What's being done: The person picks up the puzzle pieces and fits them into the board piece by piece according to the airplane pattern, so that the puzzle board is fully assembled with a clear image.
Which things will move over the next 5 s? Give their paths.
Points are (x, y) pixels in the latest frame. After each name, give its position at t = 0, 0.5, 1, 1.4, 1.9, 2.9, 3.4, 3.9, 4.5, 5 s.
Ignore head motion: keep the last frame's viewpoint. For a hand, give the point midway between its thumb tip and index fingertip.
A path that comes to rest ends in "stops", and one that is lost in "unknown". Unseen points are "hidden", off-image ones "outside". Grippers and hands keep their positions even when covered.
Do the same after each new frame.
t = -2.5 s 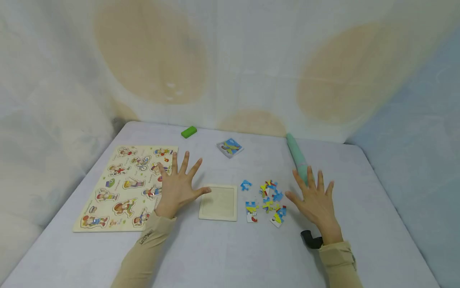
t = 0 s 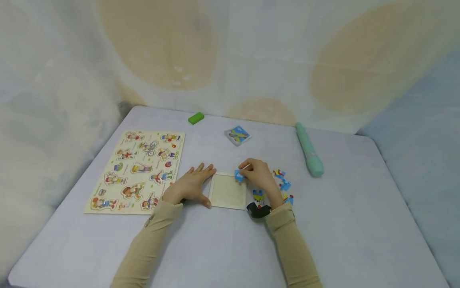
blue sky corner puzzle piece: (239, 174) (221, 179) stops
airplane tail corner puzzle piece: (280, 174) (280, 174) (280, 174) (280, 174) (280, 174) (280, 174) (281, 171) (271, 161) (238, 178) (239, 181)
right hand: (240, 170) (223, 175) (222, 175) (222, 173) (256, 159) (283, 171) (279, 172) (272, 162) (241, 174) (239, 176)

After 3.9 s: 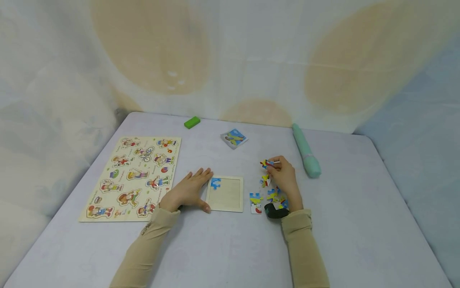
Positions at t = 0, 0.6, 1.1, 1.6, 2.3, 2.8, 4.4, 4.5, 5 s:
airplane tail corner puzzle piece: (267, 163) (235, 181) (235, 184) stops
blue sky edge puzzle piece: (281, 187) (281, 187) (281, 187) (281, 187) (282, 187) (282, 187) (243, 171) (235, 174) (225, 184)
right hand: (268, 163) (238, 177) (236, 179) (236, 179) (267, 170) (284, 187) (247, 170) (240, 173) (229, 179)

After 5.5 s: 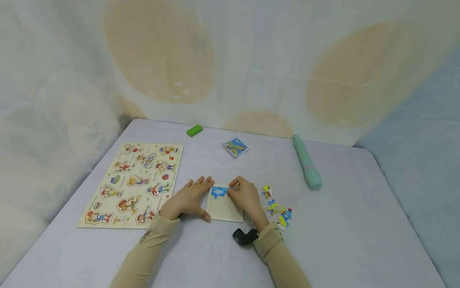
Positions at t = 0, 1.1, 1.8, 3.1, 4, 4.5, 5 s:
right hand: (230, 189) (237, 193) (232, 189) (270, 180) (264, 194) (258, 210) (258, 205)

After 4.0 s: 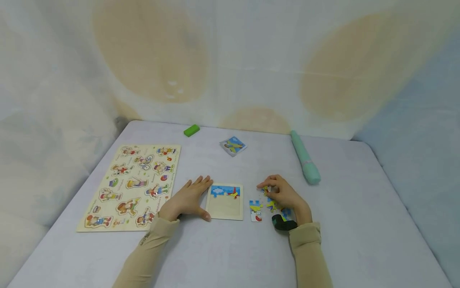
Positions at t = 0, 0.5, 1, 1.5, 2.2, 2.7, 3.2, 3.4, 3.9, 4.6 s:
blue and yellow wingtip puzzle piece: (255, 205) (255, 205) (256, 203) (238, 191) (215, 199) stops
white and red corner puzzle piece: (257, 217) (257, 217) (257, 217) (257, 217) (257, 217) (257, 217) (257, 217) (257, 217) (253, 207) (240, 197)
right hand: (263, 191) (257, 208) (257, 202) (240, 190) (217, 196) (221, 192) (253, 185) (256, 192) (254, 202) (242, 194)

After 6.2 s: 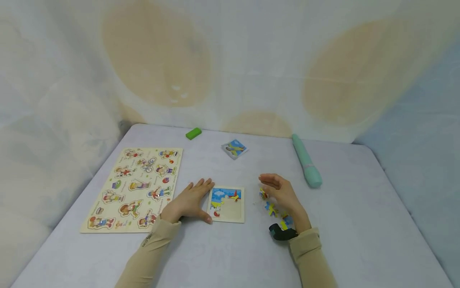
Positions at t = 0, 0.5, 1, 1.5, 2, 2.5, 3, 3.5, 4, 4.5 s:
yellow and white edge puzzle piece: (264, 194) (265, 192) (270, 186) (236, 197) (226, 211) stops
yellow fuselage puzzle piece: (271, 209) (271, 209) (271, 209) (271, 209) (271, 209) (271, 209) (271, 209) (269, 205) (262, 194) (231, 199)
right hand: (260, 183) (265, 188) (267, 183) (240, 193) (229, 209) (229, 209) (263, 195) (268, 204) (263, 190) (235, 193)

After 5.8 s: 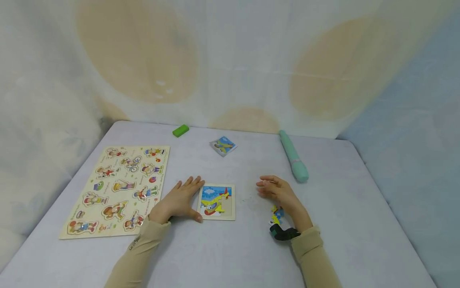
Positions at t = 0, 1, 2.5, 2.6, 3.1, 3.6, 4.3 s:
blue, yellow and red puzzle piece: (277, 210) (279, 211) (228, 196) (228, 197) (226, 201) stops
right hand: (262, 180) (281, 207) (228, 192) (228, 194) (227, 199) (225, 201) (243, 190)

